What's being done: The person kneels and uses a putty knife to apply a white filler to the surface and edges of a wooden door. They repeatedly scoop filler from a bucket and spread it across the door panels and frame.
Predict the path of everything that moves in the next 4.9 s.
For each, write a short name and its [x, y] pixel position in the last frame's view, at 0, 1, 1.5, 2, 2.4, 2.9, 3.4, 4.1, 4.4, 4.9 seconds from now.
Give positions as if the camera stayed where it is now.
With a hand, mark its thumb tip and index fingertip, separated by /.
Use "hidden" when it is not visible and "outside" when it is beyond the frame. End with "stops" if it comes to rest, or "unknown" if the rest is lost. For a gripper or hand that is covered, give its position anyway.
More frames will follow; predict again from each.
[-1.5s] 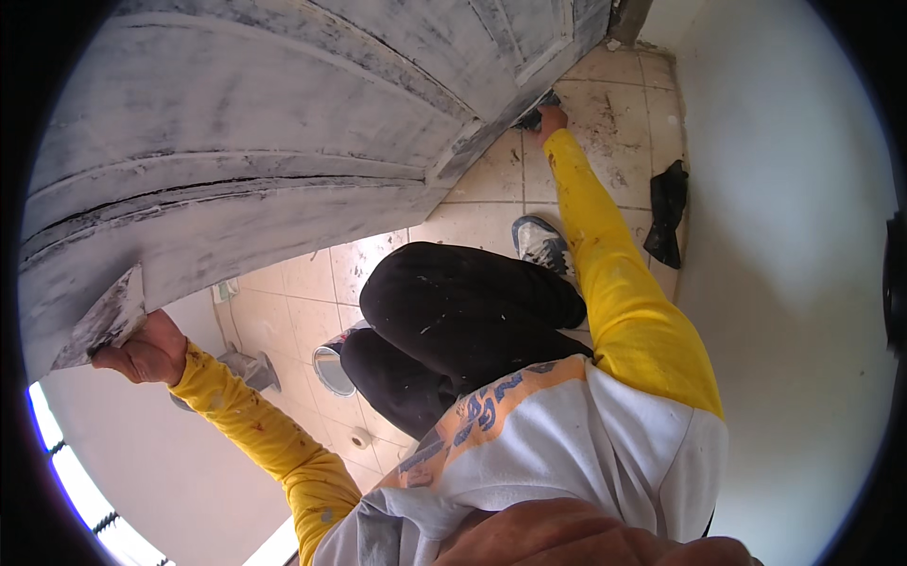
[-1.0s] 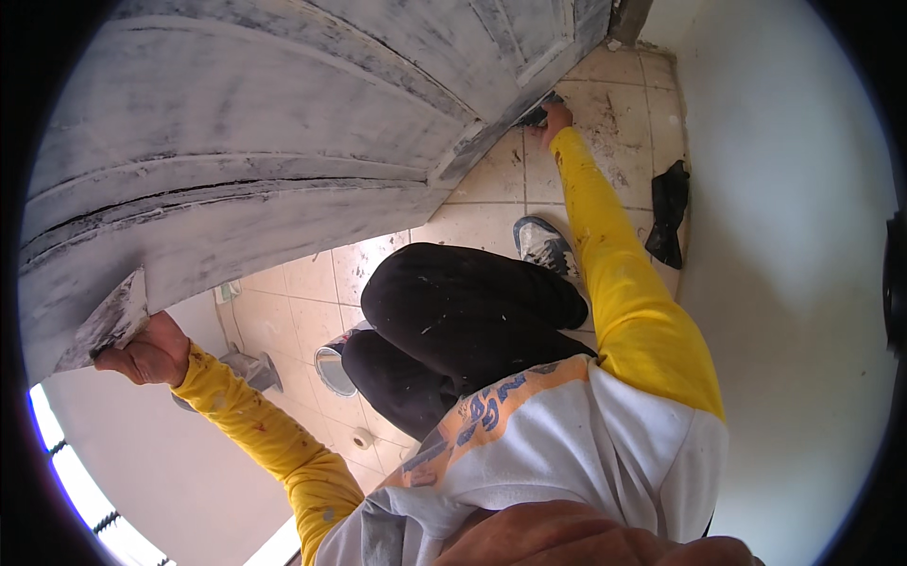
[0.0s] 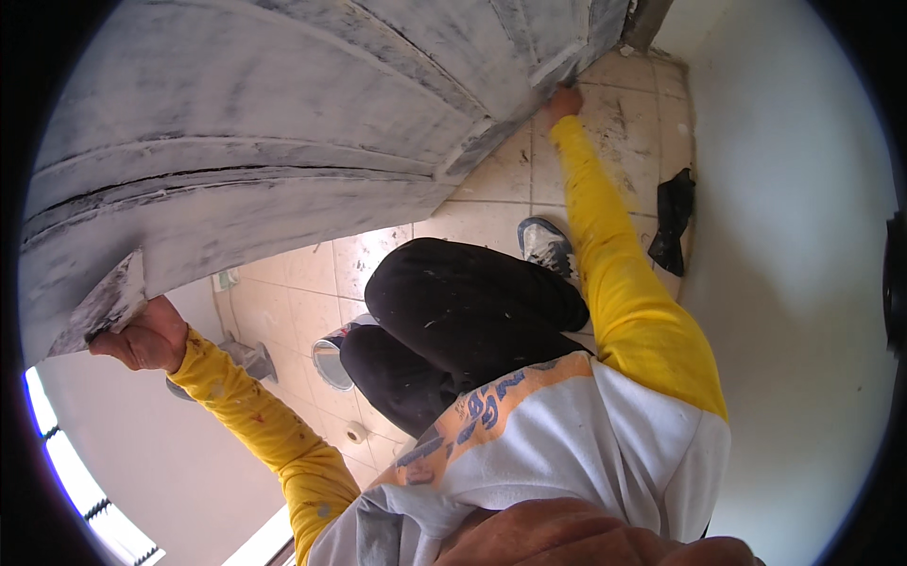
wide metal putty blade: [105, 306] [106, 307] [106, 308] [111, 323] [114, 327] [110, 310] [95, 271] [228, 384] [271, 407] [310, 443]
small dark putty blade: [561, 81] [530, 134] [521, 121] [543, 119] [479, 149] [517, 141] [526, 140] [478, 178] [405, 243] [301, 415]
right hand: [548, 84]/[558, 77] [533, 132]/[534, 133] [504, 136]/[513, 123] [541, 116]/[540, 115] [473, 156]/[488, 145] [516, 142]/[511, 139] [510, 152]/[514, 143] [482, 188]/[488, 181] [403, 250]/[388, 227] [314, 393]/[299, 428]

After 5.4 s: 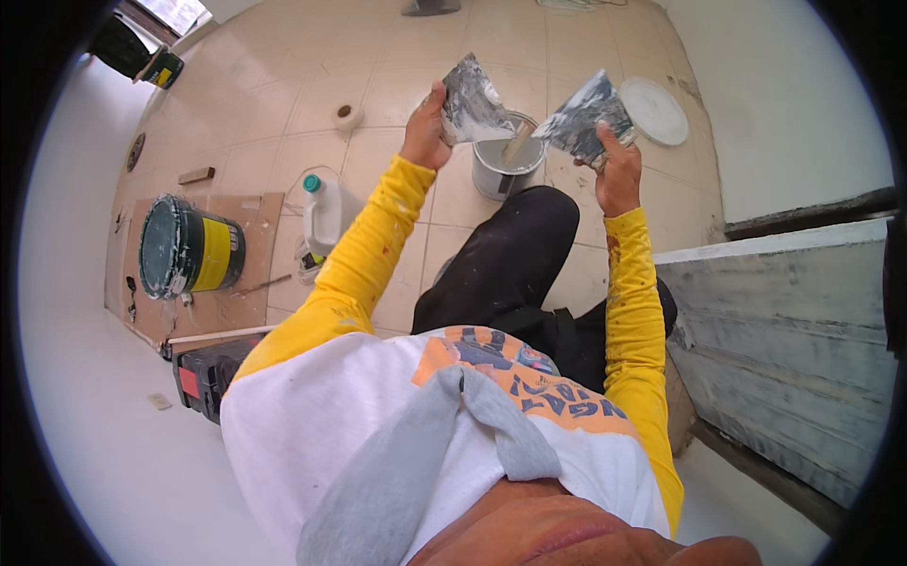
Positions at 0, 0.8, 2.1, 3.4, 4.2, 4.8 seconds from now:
wide metal putty blade: [473, 105] [510, 151] [472, 107] [510, 80] [755, 321] [837, 168]
small dark putty blade: [585, 119] [610, 148] [520, 137] [593, 117] [759, 383] [655, 381]
left hand: [443, 84]/[469, 85] [524, 134]/[513, 133] [519, 75]/[510, 87] [476, 54]/[505, 55] [715, 310]/[757, 328] [856, 153]/[858, 153]
right hand: [612, 126]/[606, 118] [631, 158]/[630, 151] [526, 132]/[528, 134] [605, 142]/[600, 115] [766, 409]/[772, 399] [657, 389]/[660, 385]

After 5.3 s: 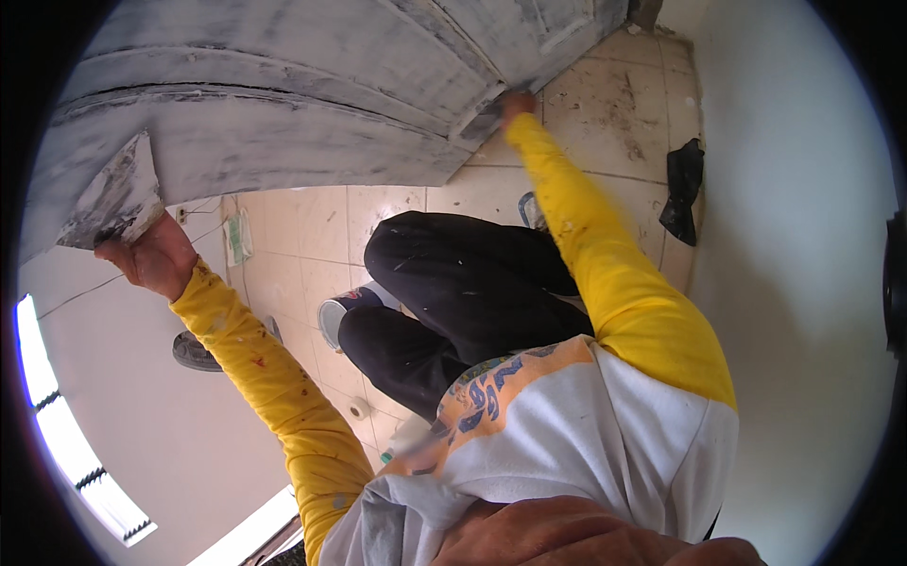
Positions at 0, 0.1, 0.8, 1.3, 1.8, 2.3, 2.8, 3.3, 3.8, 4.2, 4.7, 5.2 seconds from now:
wide metal putty blade: [118, 198] [119, 211] [123, 227] [131, 232] [163, 210] [176, 237] [187, 238] [195, 212] [197, 235] [204, 226] stops
small dark putty blade: [499, 102] [478, 111] [523, 121] [476, 120] [518, 105] [513, 146] [473, 139] [526, 117] [502, 138] [493, 136] [500, 119] [504, 148]
left hand: [98, 263]/[91, 218] [101, 268]/[94, 227] [102, 275]/[100, 234] [105, 278]/[101, 243] [122, 242]/[122, 208] [145, 272]/[146, 233] [154, 263]/[156, 227] [154, 244]/[158, 209] [160, 260]/[164, 224] [160, 262]/[162, 228] [164, 249]/[166, 219] [164, 252]/[165, 224]
right hand: [505, 109]/[511, 100] [482, 114]/[492, 106] [515, 137]/[523, 117] [472, 121]/[484, 112] [518, 115]/[522, 103] [505, 163]/[513, 146] [467, 145]/[474, 134] [516, 116]/[516, 111] [498, 138]/[505, 132] [486, 146]/[498, 134] [497, 115]/[502, 110] [498, 149]/[506, 146]

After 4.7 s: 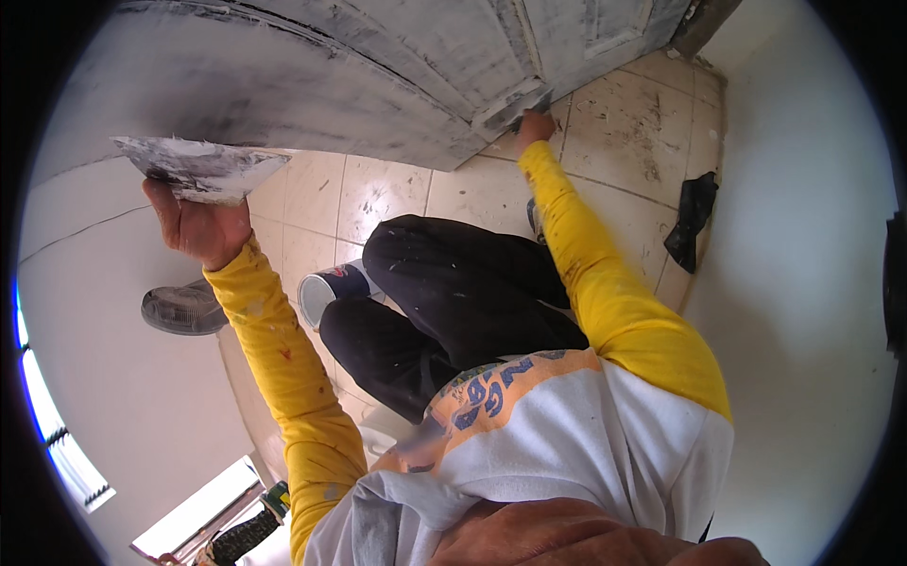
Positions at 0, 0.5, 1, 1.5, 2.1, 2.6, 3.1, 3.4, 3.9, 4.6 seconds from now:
wide metal putty blade: [201, 167] [198, 167] [198, 177] [199, 163] [207, 155] [208, 150] [215, 130] [222, 242] [360, 122] [268, 53]
small dark putty blade: [527, 110] [523, 140] [509, 150] [471, 133] [491, 125] [490, 117] [490, 126] [496, 113] [487, 25] hidden
left hand: [148, 192]/[156, 155] [148, 195]/[154, 161] [150, 202]/[156, 164] [150, 194]/[158, 154] [157, 183]/[165, 140] [156, 181]/[164, 140] [158, 174]/[168, 131] [182, 255]/[190, 196] [275, 118]/[321, 57] [255, 108]/[177, 31]
right hand: [525, 106]/[530, 102] [516, 140]/[523, 139] [503, 150]/[512, 148] [461, 137]/[472, 124] [484, 131]/[499, 117] [492, 124]/[506, 113] [485, 140]/[496, 128] [505, 145]/[499, 126] [590, 115]/[441, 75] unknown

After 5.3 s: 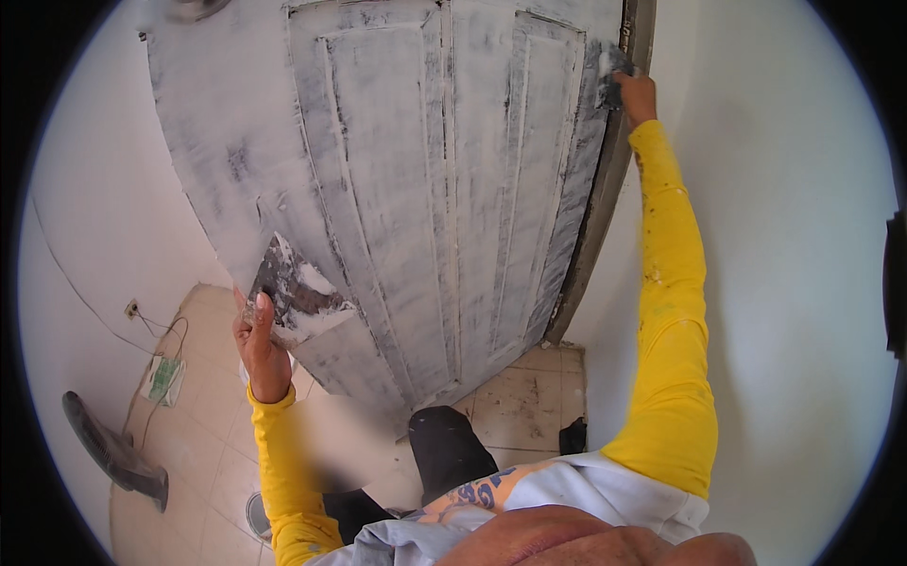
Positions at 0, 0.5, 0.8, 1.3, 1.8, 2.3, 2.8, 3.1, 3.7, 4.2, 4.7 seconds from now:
small dark putty blade: [611, 76] [626, 77] [628, 79] [628, 74] [618, 91] [594, 73] [620, 89] [599, 128] [614, 133] [619, 104] [632, 116]
right hand: [612, 74]/[614, 74] [628, 72]/[629, 74] [625, 72]/[625, 72] [628, 65]/[628, 65] [612, 84]/[612, 81] [603, 80]/[606, 71] [612, 91]/[614, 89] [598, 124]/[601, 115] [611, 125]/[614, 117] [611, 110]/[618, 105] [630, 110]/[632, 109]

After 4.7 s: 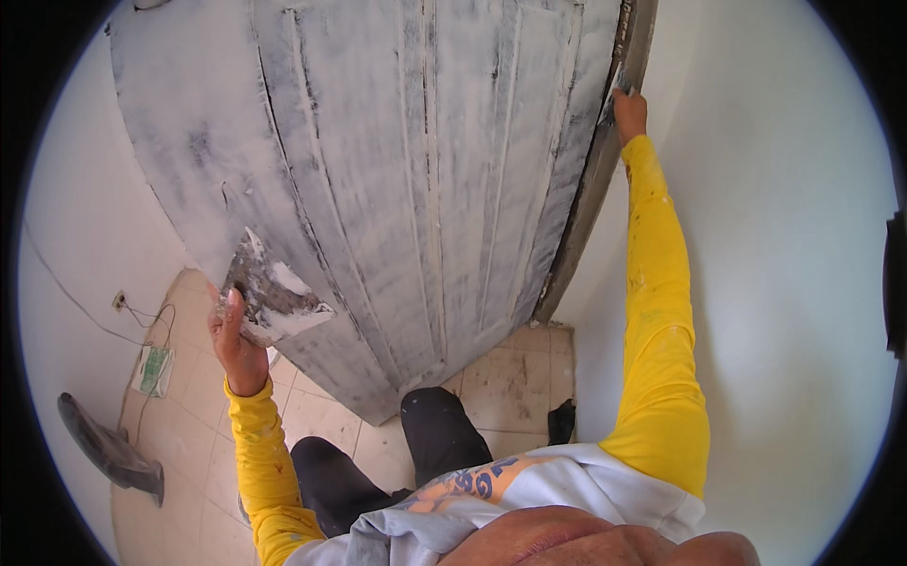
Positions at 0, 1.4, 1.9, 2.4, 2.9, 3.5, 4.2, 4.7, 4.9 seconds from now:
wide metal putty blade: [271, 291] [259, 292] [259, 297] stops
small dark putty blade: [614, 96] [600, 113] [601, 123] [591, 144] [553, 181] [589, 152] [596, 140] [596, 128] [603, 120]
left hand: [226, 301]/[233, 281] [220, 304]/[224, 280] [216, 310]/[226, 284] [211, 308]/[220, 283] [208, 311]/[217, 287] stops
right hand: [612, 90]/[614, 89] [601, 113]/[604, 107] [600, 121]/[605, 119] [581, 144]/[590, 125] [557, 189]/[563, 175] [584, 152]/[594, 145] [581, 151]/[583, 148] [593, 133]/[595, 127] [592, 128]/[596, 122]

